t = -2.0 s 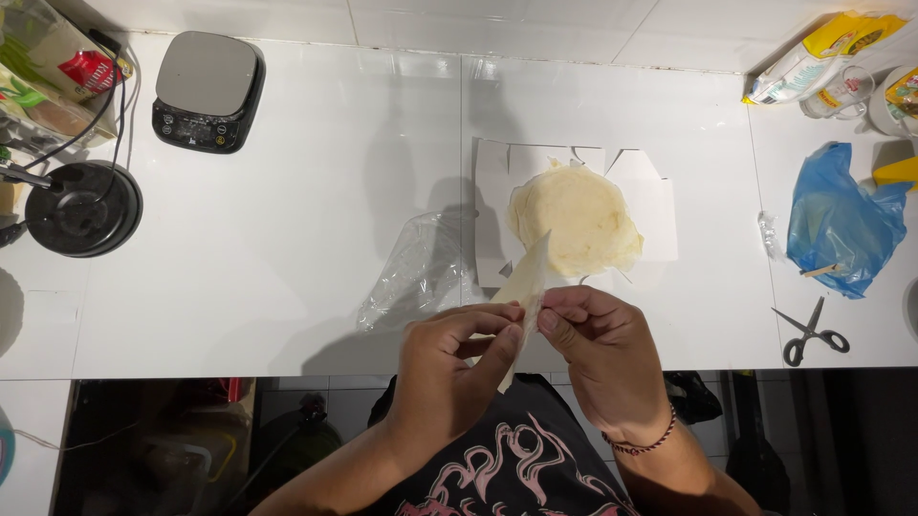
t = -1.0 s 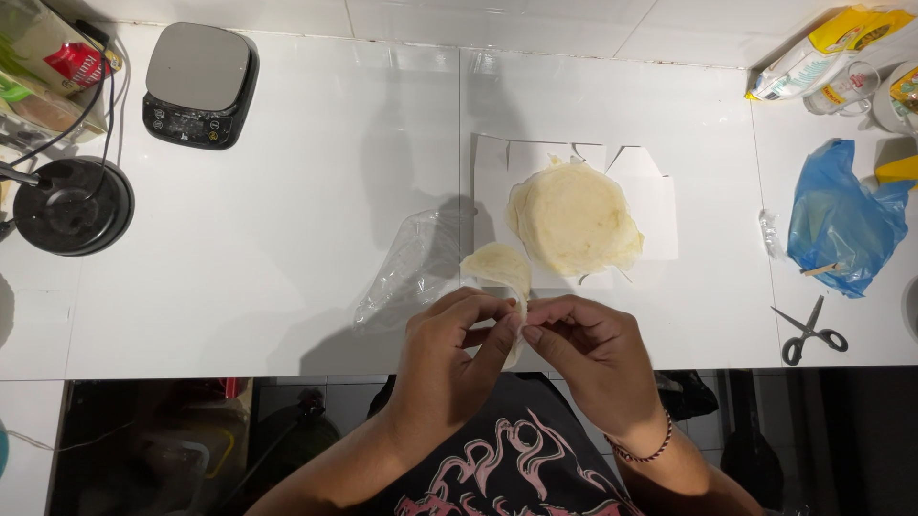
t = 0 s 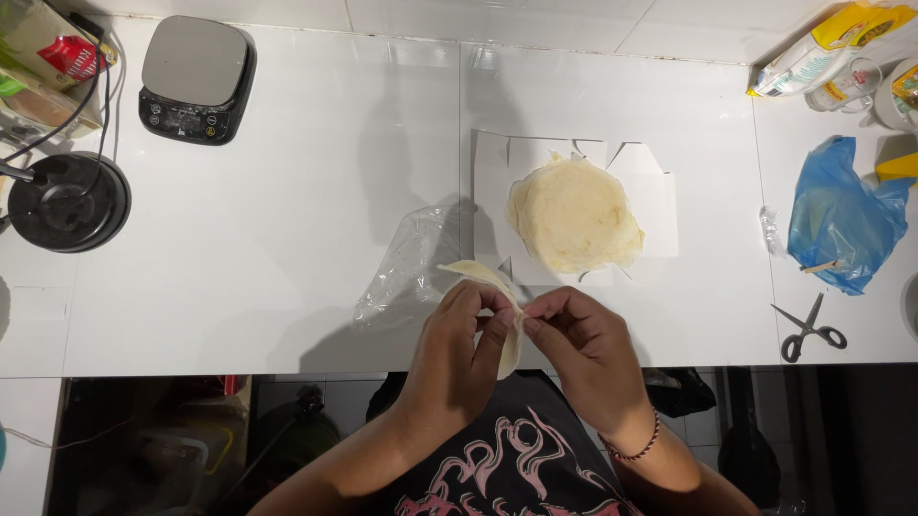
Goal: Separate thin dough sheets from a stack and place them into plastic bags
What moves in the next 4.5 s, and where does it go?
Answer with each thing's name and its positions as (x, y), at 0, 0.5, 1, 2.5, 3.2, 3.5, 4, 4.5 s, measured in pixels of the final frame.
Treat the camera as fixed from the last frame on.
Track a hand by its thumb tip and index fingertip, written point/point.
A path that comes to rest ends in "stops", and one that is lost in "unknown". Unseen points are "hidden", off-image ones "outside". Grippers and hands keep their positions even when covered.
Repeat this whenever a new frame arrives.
thin pale dough sheet: (502, 298) (509, 309) (504, 313) (491, 323) (484, 315) (487, 313) (487, 313) (491, 306)
left hand: (506, 309)/(507, 319) (503, 312)/(505, 322) (502, 318)/(501, 329) (491, 316)/(483, 321) (479, 309)/(484, 310) (474, 307)/(479, 310) (486, 297)/(481, 298) (486, 298)/(485, 300)
right hand: (528, 323)/(522, 318) (519, 324)/(519, 324) (515, 318)/(513, 316) (498, 308)/(498, 314) (495, 307)/(493, 291) (497, 301)/(496, 307) (497, 306)/(492, 318) (497, 290)/(491, 299)

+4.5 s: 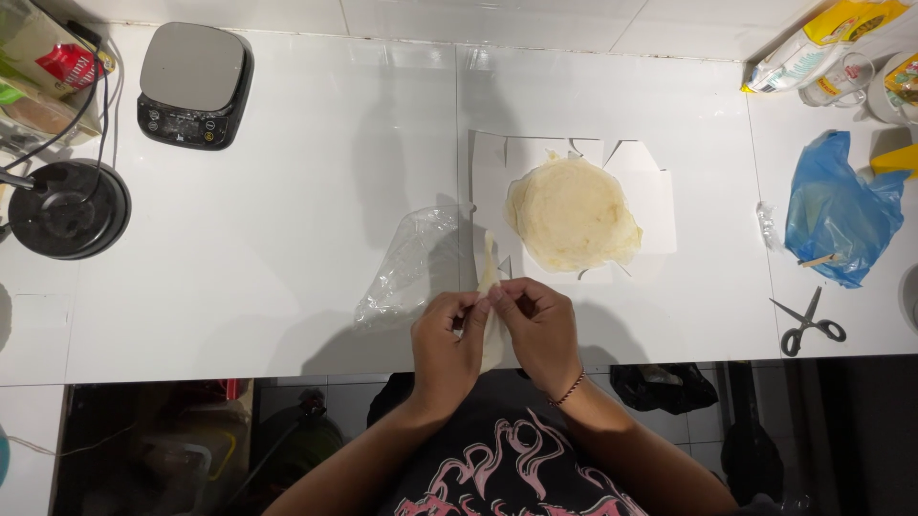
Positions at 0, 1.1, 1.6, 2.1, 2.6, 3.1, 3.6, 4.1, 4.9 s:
thin pale dough sheet: (491, 305) (487, 309) (484, 307) (490, 324) (482, 288) (491, 323) (484, 305) (488, 294) (495, 324)
left hand: (486, 297)/(485, 300) (476, 288)/(480, 291) (480, 288)/(483, 283) (495, 294)/(481, 295) (472, 275)/(480, 282) (482, 292)/(491, 287) (460, 285)/(471, 289) (467, 276)/(473, 287) (496, 295)/(485, 298)
right hand: (496, 289)/(491, 298) (507, 287)/(501, 289) (497, 300)/(490, 310) (512, 296)/(501, 307) (516, 292)/(502, 304) (513, 294)/(502, 278) (499, 281)/(491, 291) (521, 285)/(507, 297) (513, 296)/(502, 307)

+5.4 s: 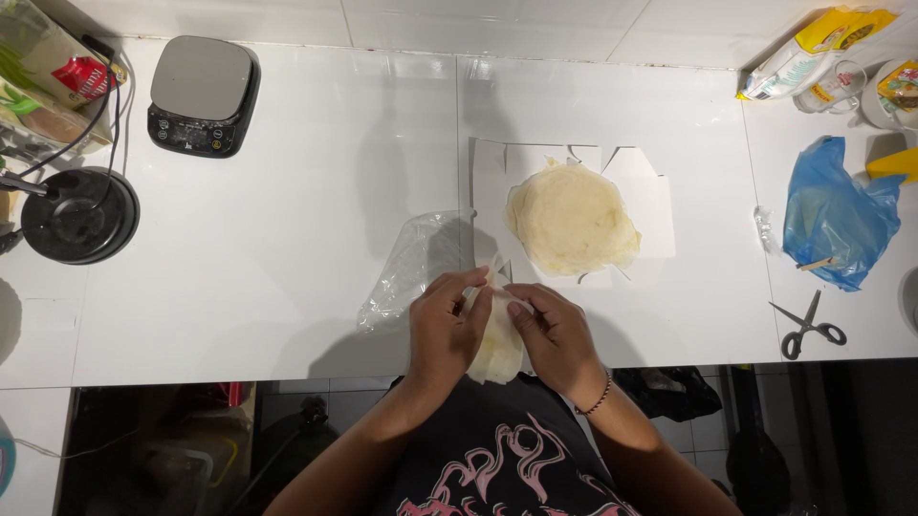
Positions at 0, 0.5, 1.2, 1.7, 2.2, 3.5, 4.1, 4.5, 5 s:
thin pale dough sheet: (496, 333) (499, 320) (496, 309) (499, 306) (493, 313) (489, 319) (489, 304) (491, 319) (499, 320)
left hand: (486, 289)/(487, 274) (472, 282)/(478, 282) (484, 296)/(487, 298) (480, 287)/(480, 291) (482, 289)/(484, 299) (470, 288)/(472, 297) (493, 290)/(470, 268) (483, 285)/(481, 281) (487, 290)/(494, 281)
right hand: (515, 294)/(501, 295) (528, 299)/(510, 299) (493, 292)/(493, 283) (515, 283)/(513, 296) (514, 291)/(507, 300) (497, 293)/(493, 299) (509, 287)/(497, 288) (522, 285)/(503, 298) (510, 290)/(497, 306)

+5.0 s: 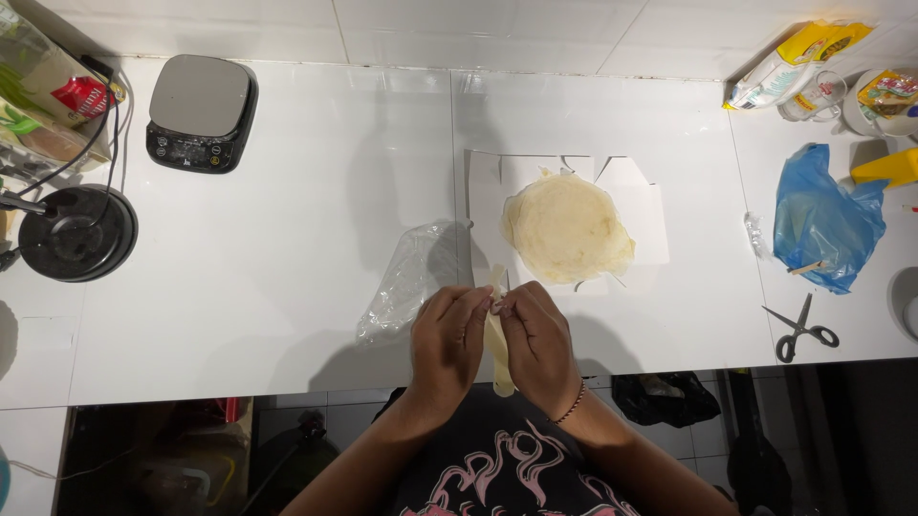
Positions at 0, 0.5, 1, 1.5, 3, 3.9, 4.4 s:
thin pale dough sheet: (498, 330) (489, 320) (486, 316) (486, 311) (484, 315) (469, 299) (487, 309)
left hand: (486, 300)/(492, 291) (483, 305)/(483, 301) (469, 298)/(473, 301) (471, 301)/(475, 288) (460, 293)/(468, 295) (490, 307)/(447, 282) (482, 285)/(486, 303)
right hand: (508, 300)/(496, 315) (489, 309)/(487, 308) (503, 297)/(495, 298) (506, 301)/(493, 301) (510, 302)/(490, 300) (484, 290)/(481, 305) (508, 267)/(503, 280)

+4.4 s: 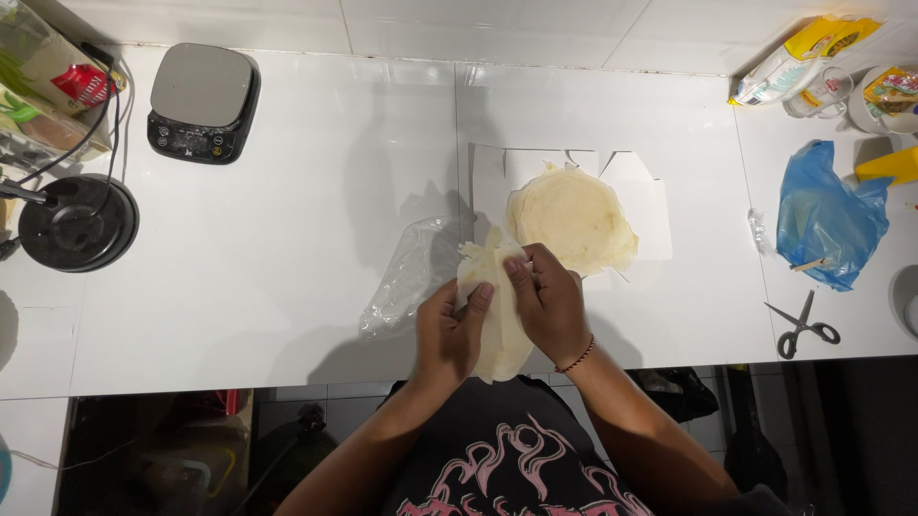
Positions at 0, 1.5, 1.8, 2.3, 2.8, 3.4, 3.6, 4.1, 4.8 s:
thin pale dough sheet: (495, 301) (463, 305) (458, 293) (460, 307) (454, 311) (449, 298) (442, 295) (449, 301) (384, 313)
thin pale dough sheet: hidden (558, 294) (535, 298) (517, 324) (507, 319) (550, 314) (558, 310) (585, 309) (624, 200)
left hand: (491, 277)/(494, 295) (430, 288)/(438, 279) (437, 265)/(442, 276) (360, 309)/(450, 279) (484, 312)/(466, 297) (452, 318)/(445, 284) (447, 325)/(445, 284) (450, 339)/(460, 290) (403, 319)/(413, 293)
right hand: (516, 259)/(511, 273) (578, 241)/(576, 246) (526, 316)/(528, 317) (510, 283)/(503, 293) (494, 310)/(499, 298) (541, 304)/(539, 292) (560, 311)/(553, 299) (598, 318)/(594, 314) (654, 197)/(650, 186)

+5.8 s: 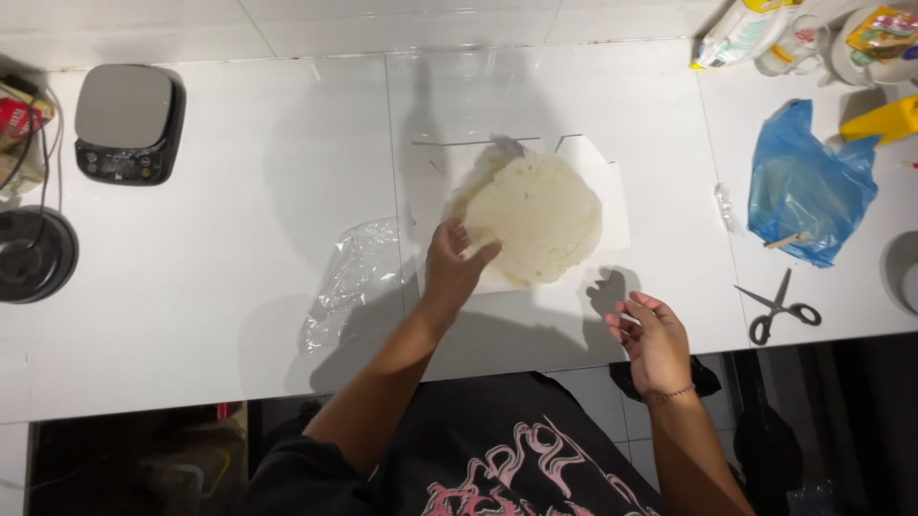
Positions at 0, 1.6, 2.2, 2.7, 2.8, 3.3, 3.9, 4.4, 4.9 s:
thin pale dough sheet: (531, 218) (503, 220) stops
blue plastic bag: (808, 185) (808, 185) (812, 192) outside outside (859, 220) outside outside (870, 181)
right hand: (630, 305)/(631, 299) outside (836, 161)/(837, 163) outside outside outside outside outside outside

